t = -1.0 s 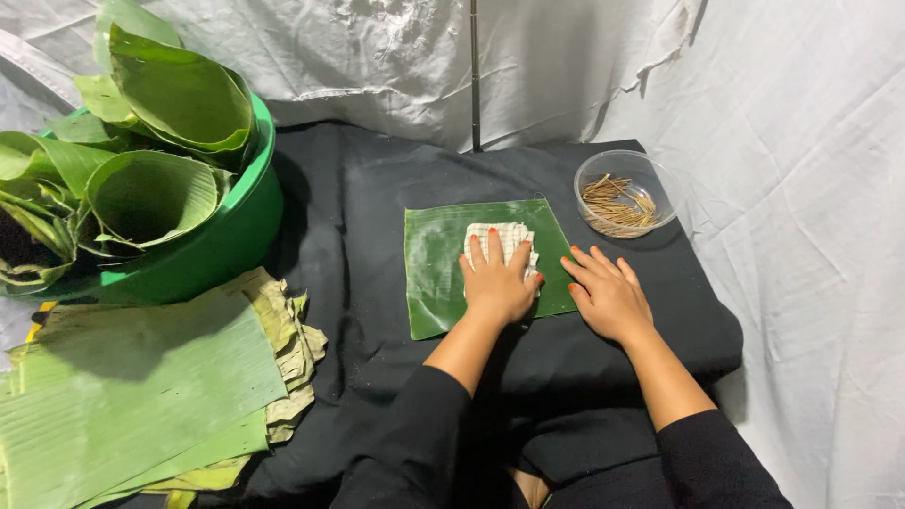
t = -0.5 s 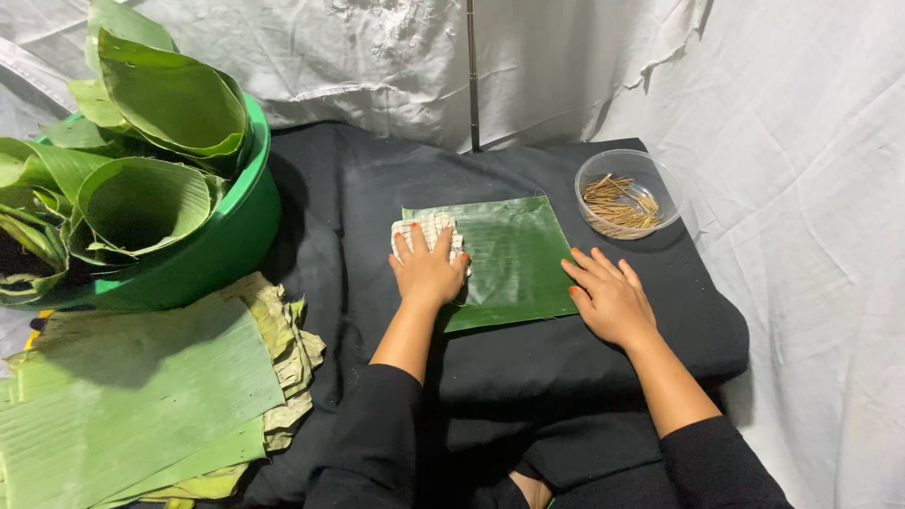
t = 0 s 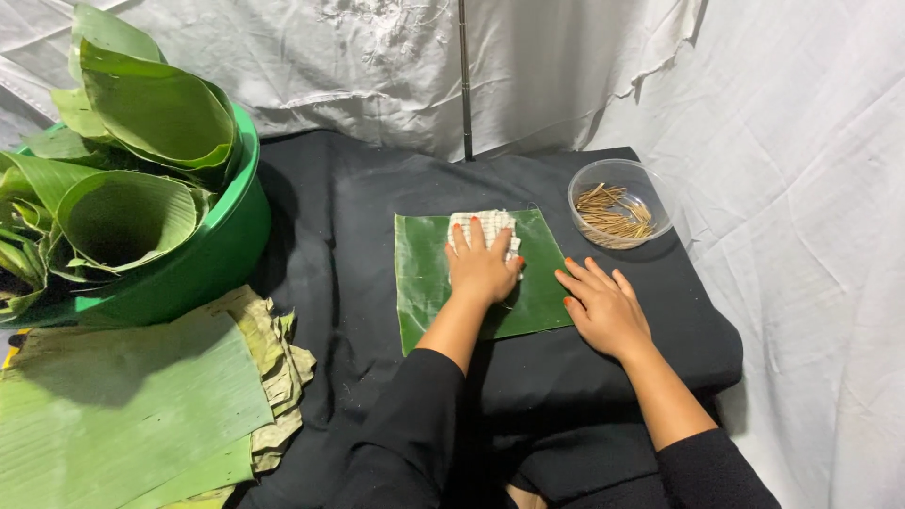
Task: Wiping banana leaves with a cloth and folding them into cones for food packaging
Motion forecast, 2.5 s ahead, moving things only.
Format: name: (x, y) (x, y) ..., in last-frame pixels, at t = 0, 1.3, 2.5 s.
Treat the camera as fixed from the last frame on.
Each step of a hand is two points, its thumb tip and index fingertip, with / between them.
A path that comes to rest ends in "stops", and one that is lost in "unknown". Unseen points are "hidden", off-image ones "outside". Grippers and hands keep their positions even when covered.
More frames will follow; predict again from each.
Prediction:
white checked cloth: (482, 236) (414, 246) (430, 275)
left hand: (519, 258)/(505, 233) (452, 262)/(435, 239) (471, 297)/(451, 270)

